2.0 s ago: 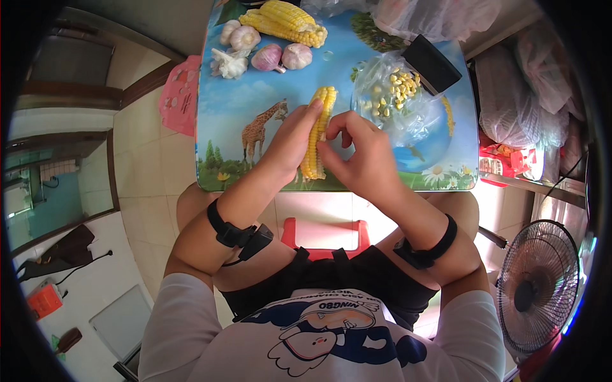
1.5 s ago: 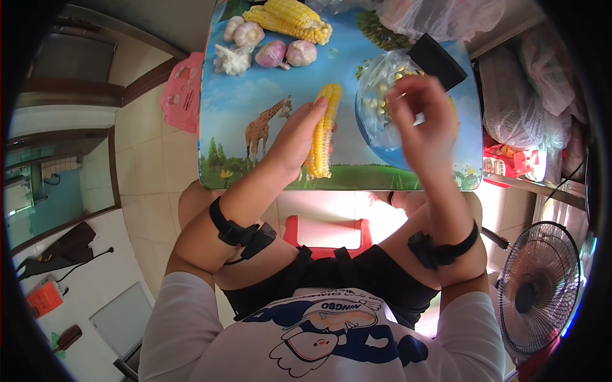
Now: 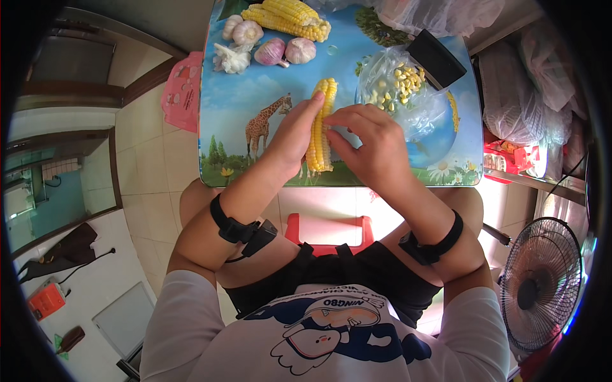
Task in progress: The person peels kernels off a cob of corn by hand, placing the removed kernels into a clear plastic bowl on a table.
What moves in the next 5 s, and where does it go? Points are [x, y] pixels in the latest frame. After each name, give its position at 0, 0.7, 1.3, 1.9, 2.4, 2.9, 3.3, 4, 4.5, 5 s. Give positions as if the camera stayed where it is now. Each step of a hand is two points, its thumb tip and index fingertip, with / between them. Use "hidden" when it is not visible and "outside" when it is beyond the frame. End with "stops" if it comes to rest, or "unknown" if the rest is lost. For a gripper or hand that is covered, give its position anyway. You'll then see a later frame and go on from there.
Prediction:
partly shelled corn cob: [321, 125] [321, 128] [322, 129] [321, 130] [320, 129] [318, 125] [310, 120] [312, 121] [319, 124] [323, 125]
left hand: [317, 92]/[332, 107] [320, 95]/[333, 110] [322, 96]/[334, 110] [322, 97]/[334, 111] [319, 94]/[334, 108] [312, 91]/[329, 105] [301, 89]/[317, 104] [324, 115]/[322, 106] [334, 118]/[331, 107] [332, 130]/[332, 101]
right hand: [334, 133]/[337, 126] [333, 133]/[338, 129] [337, 136]/[341, 133] [336, 138]/[342, 134] [335, 138]/[339, 135] [343, 126]/[343, 116] [336, 141]/[339, 133] [399, 93]/[401, 86] [401, 86]/[400, 81] [352, 122]/[349, 114]

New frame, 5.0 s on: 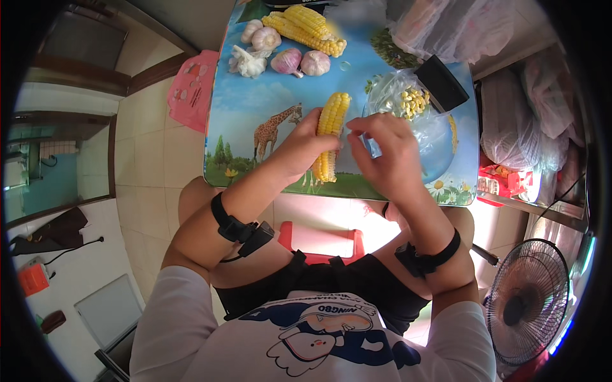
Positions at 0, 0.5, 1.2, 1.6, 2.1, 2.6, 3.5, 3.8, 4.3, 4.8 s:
partly shelled corn cob: [329, 137] [337, 137] [341, 137] [340, 137] [340, 137] [342, 137] stops
left hand: [338, 142]/[340, 115] [338, 147]/[348, 117] [342, 147]/[351, 118] [344, 144]/[350, 120] [343, 146]/[350, 117] [346, 146]/[352, 118] [350, 148]/[353, 123] [350, 149]/[353, 118] stops
right hand: [359, 137]/[357, 129] [349, 141]/[349, 129] [347, 137]/[356, 128] [353, 137]/[357, 128] [421, 104]/[423, 98] [409, 116]/[406, 106] [360, 135]/[362, 138] [419, 100]/[420, 101] [405, 109]/[406, 106] [353, 133]/[363, 139]

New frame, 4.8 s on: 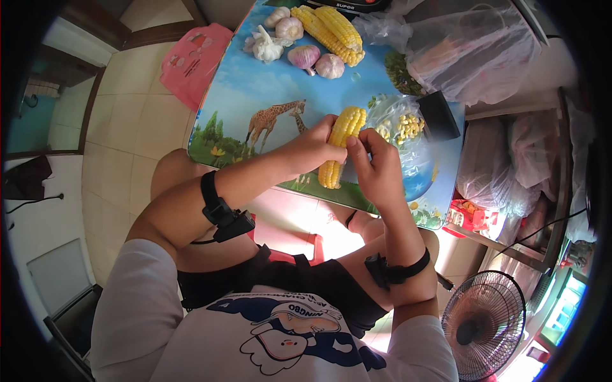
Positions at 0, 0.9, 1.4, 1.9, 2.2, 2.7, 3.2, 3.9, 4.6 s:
right hand: [351, 141]/[357, 149] [345, 137]/[356, 145] [350, 136]/[358, 142] [399, 127]/[398, 130] [412, 131]/[410, 127] [358, 144]/[368, 148] [352, 140]/[362, 142] [349, 146]/[359, 147] [375, 139]/[372, 140]

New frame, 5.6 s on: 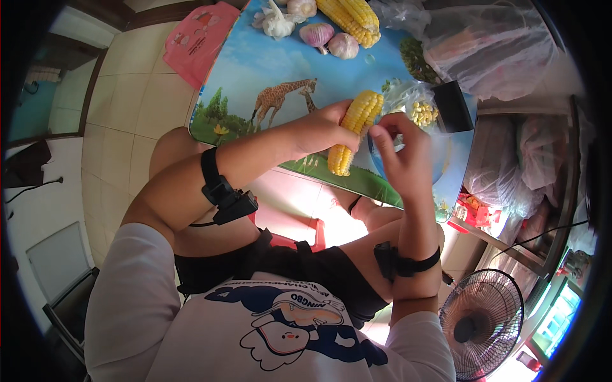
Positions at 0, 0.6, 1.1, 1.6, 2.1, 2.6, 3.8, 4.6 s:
right hand: [376, 126]/[386, 128] [370, 126]/[378, 127] [372, 130]/[378, 129] [426, 119]/[426, 115] [407, 117]/[408, 117] [371, 124]/[373, 134] [416, 123]/[413, 118] [373, 121]/[380, 135]

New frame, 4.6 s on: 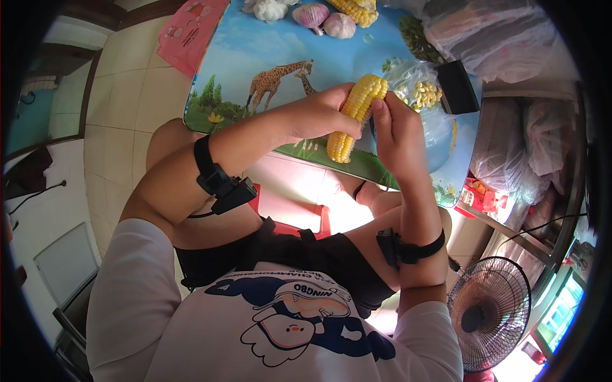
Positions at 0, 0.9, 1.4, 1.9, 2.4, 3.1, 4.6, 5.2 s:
right hand: [374, 102]/[382, 117] [371, 98]/[371, 110] [378, 111]/[380, 122] [382, 108]/[380, 116] [428, 98]/[426, 103] [411, 106]/[416, 100] [388, 94]/[380, 86] [393, 90]/[379, 90]

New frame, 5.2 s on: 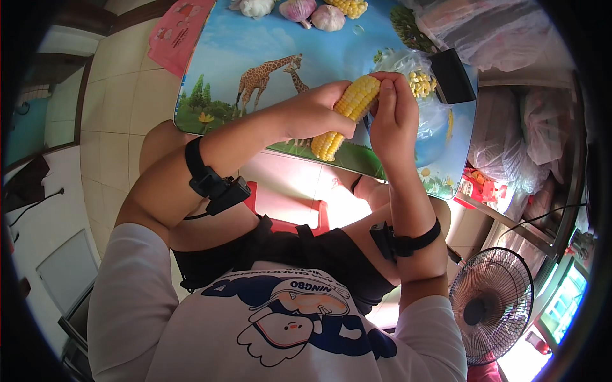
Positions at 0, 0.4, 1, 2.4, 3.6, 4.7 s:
partly shelled corn cob: [344, 117] [345, 115] [343, 113] [343, 112] [343, 113] [321, 83]
left hand: [353, 134]/[365, 103] [351, 133]/[368, 98] [351, 127]/[370, 97] [351, 128]/[364, 100] [353, 128]/[365, 98] [344, 71]/[336, 67]
right hand: [384, 80]/[370, 81] [386, 81]/[369, 81] [392, 78]/[371, 74] [420, 79]/[414, 72] [441, 84]/[436, 70] [322, 124]/[327, 125]

